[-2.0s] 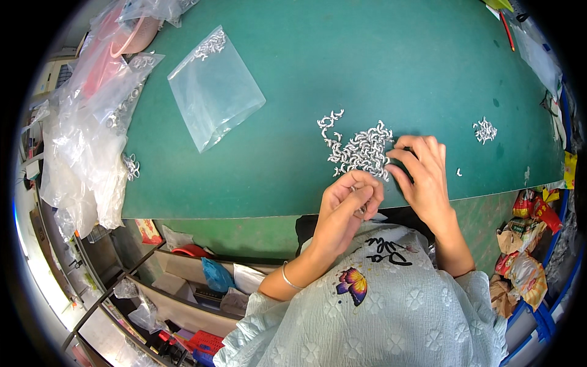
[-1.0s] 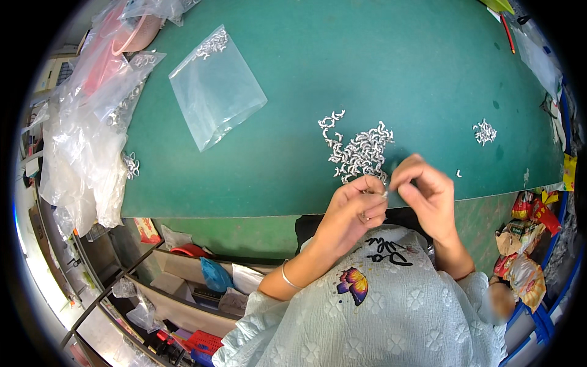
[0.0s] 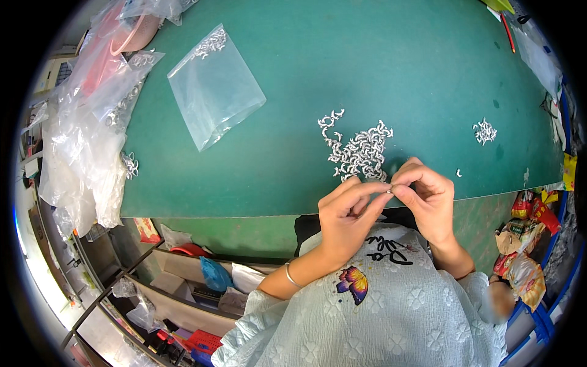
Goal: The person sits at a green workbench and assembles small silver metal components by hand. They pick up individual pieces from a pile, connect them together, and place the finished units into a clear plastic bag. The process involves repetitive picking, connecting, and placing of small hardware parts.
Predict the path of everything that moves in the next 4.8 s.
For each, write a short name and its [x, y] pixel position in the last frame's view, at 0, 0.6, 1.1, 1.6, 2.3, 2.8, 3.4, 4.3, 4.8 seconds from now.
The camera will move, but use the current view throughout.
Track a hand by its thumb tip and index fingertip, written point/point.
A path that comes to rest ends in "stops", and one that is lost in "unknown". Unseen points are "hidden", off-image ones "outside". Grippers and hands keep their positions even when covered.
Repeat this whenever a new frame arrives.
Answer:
handful of small silver metal pieces: [353, 213] [361, 211] [351, 197] [353, 212] [362, 207] hidden hidden [353, 203] [361, 210]
small curved silver metal piece: hidden [390, 138] [399, 162] [392, 188] hidden hidden hidden hidden hidden
left hand: [387, 197]/[385, 184] [372, 186]/[381, 190] [381, 187]/[381, 178] [387, 198]/[385, 186] [365, 191]/[372, 198] [370, 181]/[386, 187] [370, 181]/[387, 181] [386, 198]/[384, 184] [365, 187]/[371, 199]
right hand: [391, 190]/[393, 184] [394, 143]/[398, 134] [403, 155]/[399, 157] [398, 183]/[390, 186] [387, 148]/[384, 132] [406, 149]/[402, 141] [402, 150]/[406, 138] [397, 190]/[398, 181] [405, 159]/[407, 147]

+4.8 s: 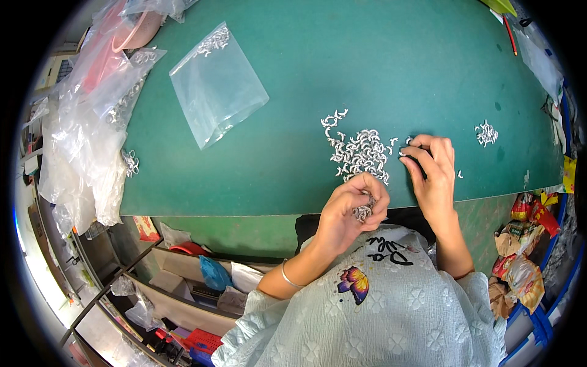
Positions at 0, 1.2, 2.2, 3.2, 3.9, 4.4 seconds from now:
handful of small silver metal pieces: [363, 210] [367, 210] [358, 192] [353, 199] [357, 203] [359, 206]
small curved silver metal piece: hidden hidden hidden [390, 148] [392, 190] hidden
left hand: [368, 187]/[373, 199] [378, 190]/[381, 192] [379, 194]/[379, 190] [378, 187]/[385, 184] [383, 197]/[387, 185] [363, 197]/[363, 203]
right hand: [407, 159]/[409, 148] [414, 147]/[418, 133] [403, 181]/[407, 161] [396, 153]/[395, 140] [397, 189]/[391, 170] [391, 157]/[389, 143]

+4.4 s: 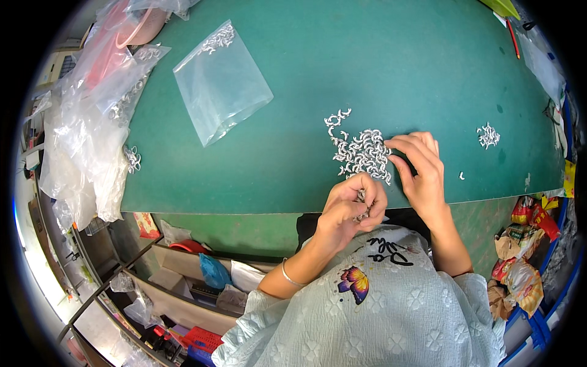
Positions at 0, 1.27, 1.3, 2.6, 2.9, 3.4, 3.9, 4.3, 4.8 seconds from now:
handful of small silver metal pieces: [361, 206] hidden hidden [352, 193] [349, 195] [353, 193] [357, 204] [350, 192] [350, 198]
small curved silver metal piece: hidden [386, 151] [388, 152] [383, 182] [387, 184] [376, 195] hidden hidden hidden
small curved silver metal piece: hidden hidden hidden hidden hidden hidden [380, 148] [382, 152] [385, 182]
left hand: [365, 197]/[365, 203] [364, 181]/[370, 192] [367, 182]/[372, 190] [377, 184]/[381, 180] [378, 188]/[382, 181] [371, 189]/[377, 193] [354, 175]/[371, 198] [375, 184]/[379, 177] [380, 188]/[378, 183]
right hand: [393, 158]/[391, 143] [392, 154]/[390, 142] [393, 157]/[392, 144] [387, 184]/[390, 173] [388, 188]/[397, 169] [392, 176]/[397, 156] [384, 157]/[383, 142] [387, 156]/[387, 143] [388, 181]/[390, 165]

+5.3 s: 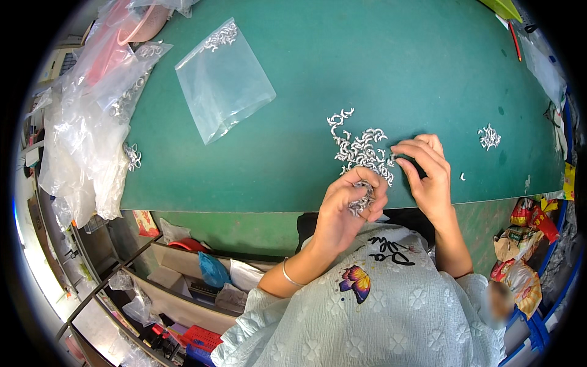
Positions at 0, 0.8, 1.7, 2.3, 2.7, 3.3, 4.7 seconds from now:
left hand: [367, 179]/[373, 189] [361, 173]/[381, 180] [381, 191]/[380, 183] [384, 192]/[382, 187] [357, 173]/[369, 190] [374, 181]/[380, 179] [364, 181]/[374, 198]
right hand: [402, 159]/[399, 147] [390, 156]/[390, 143] [392, 187]/[400, 173] [393, 187]/[400, 167] [382, 147]/[379, 128] [394, 158]/[394, 148] [385, 151]/[383, 137]

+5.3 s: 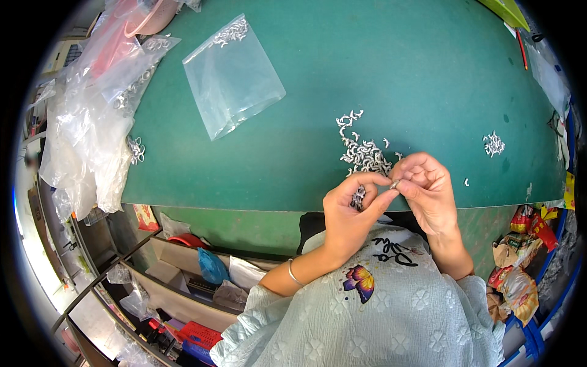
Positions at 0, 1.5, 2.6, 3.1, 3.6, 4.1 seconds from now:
handful of small silver metal pieces: [358, 197] [356, 189] [351, 198] [350, 201] [351, 207] [352, 208]
left hand: [391, 193]/[387, 182] [377, 186]/[377, 192] [385, 194]/[385, 180] [388, 199]/[385, 184] [389, 202]/[389, 187] [392, 202]/[390, 189]
right hand: [399, 185]/[402, 168] [397, 168]/[400, 146] [392, 185]/[388, 162] [394, 197]/[399, 174] [397, 196]/[403, 179] [400, 197]/[406, 183]

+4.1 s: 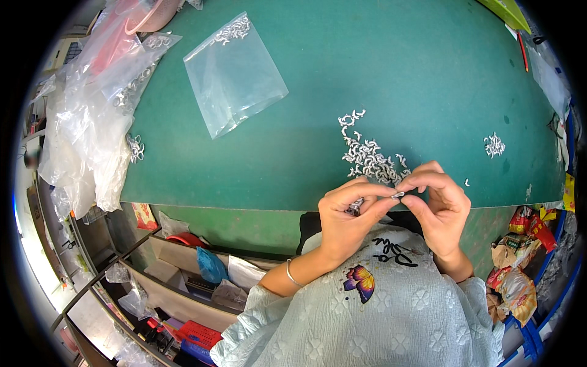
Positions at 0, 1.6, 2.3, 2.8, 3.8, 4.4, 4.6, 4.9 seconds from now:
handful of small silver metal pieces: [354, 207] [387, 216] [371, 214] [368, 207] [377, 199] [375, 210] [380, 196] [369, 204]
small curved silver metal piece: [398, 195] [470, 184] stops
small curved silver metal piece: hidden hidden [413, 165] [407, 162] [412, 183] [417, 196] [409, 190] hidden
left hand: [393, 202]/[392, 188] [413, 212]/[415, 205] [395, 205]/[398, 208] [392, 199]/[396, 195] [406, 192]/[406, 181] [408, 200]/[409, 193] [403, 197]/[400, 191] [375, 180]/[384, 187]
right hand: [402, 196]/[408, 182] [462, 194]/[471, 187] [419, 167]/[421, 159] [415, 166]/[416, 160] [418, 181]/[420, 174] [422, 198]/[427, 189] [423, 191]/[429, 181] [414, 189]/[419, 177]

